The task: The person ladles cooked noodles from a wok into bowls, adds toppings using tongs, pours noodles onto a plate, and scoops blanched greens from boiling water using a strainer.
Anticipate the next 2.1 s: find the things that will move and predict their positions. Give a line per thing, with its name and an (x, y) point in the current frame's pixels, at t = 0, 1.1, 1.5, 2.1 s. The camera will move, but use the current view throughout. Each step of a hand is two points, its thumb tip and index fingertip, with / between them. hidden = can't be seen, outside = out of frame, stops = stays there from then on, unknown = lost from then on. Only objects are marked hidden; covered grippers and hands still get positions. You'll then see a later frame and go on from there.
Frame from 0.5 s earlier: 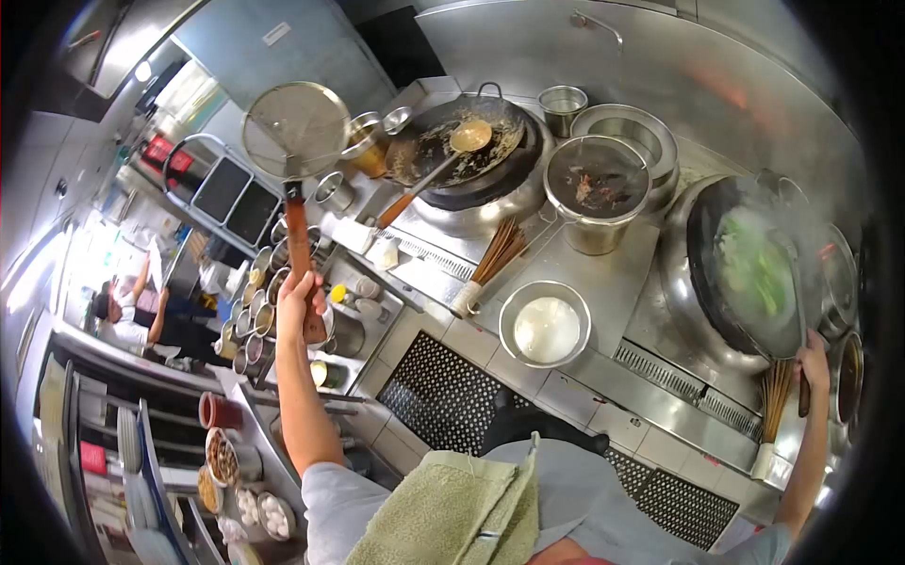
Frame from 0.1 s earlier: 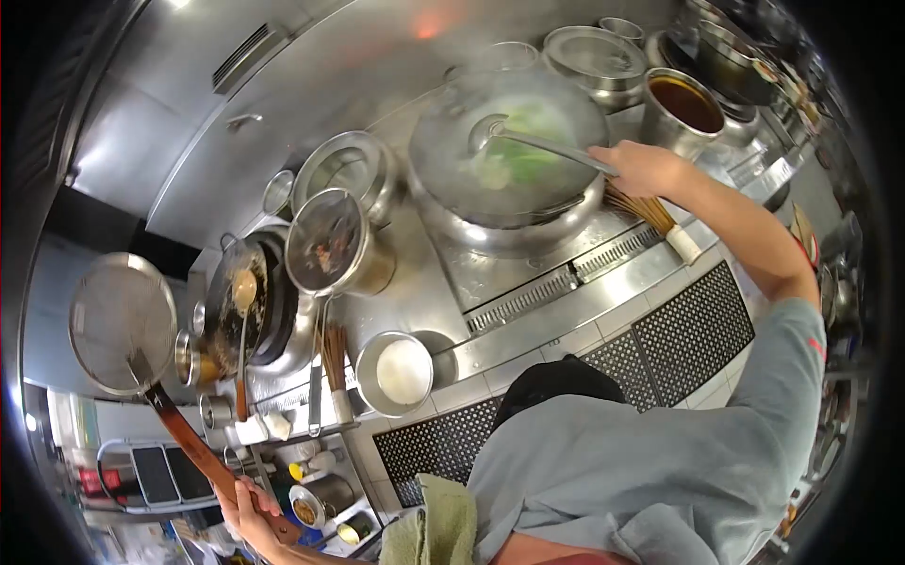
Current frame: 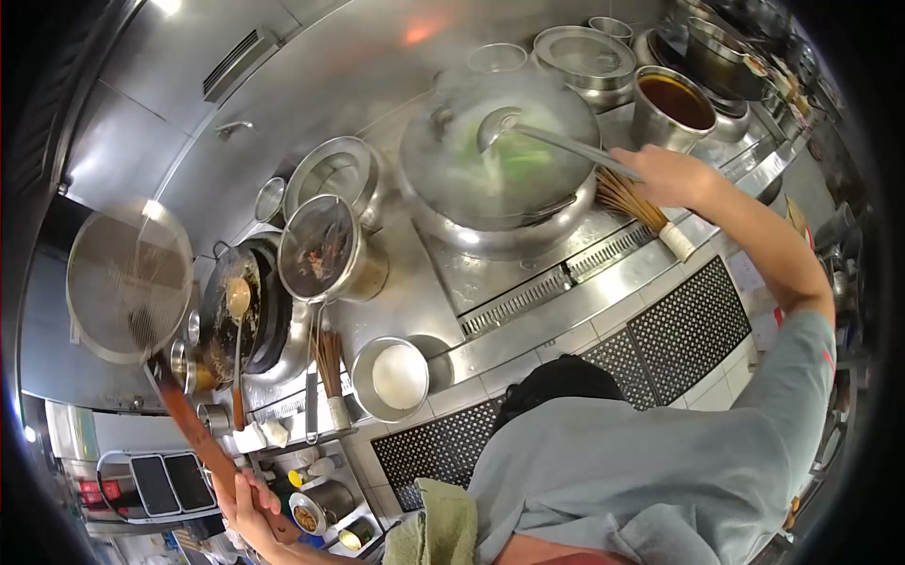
mesh strainer with wooden handle: (153, 360) (548, 179) (479, 188) (548, 189)
long steel ladle: (563, 143) (624, 165) (554, 111) (626, 163)
leafy greens: (512, 150) (512, 150) (492, 154) (538, 149)
left hand: (237, 474)/(222, 456) (554, 226)/(559, 236) (478, 241)/(481, 245) (545, 244)/(543, 250)
right hand: (639, 185)/(618, 158) (638, 187)/(641, 193) (572, 137)/(569, 133) (643, 200)/(641, 195)

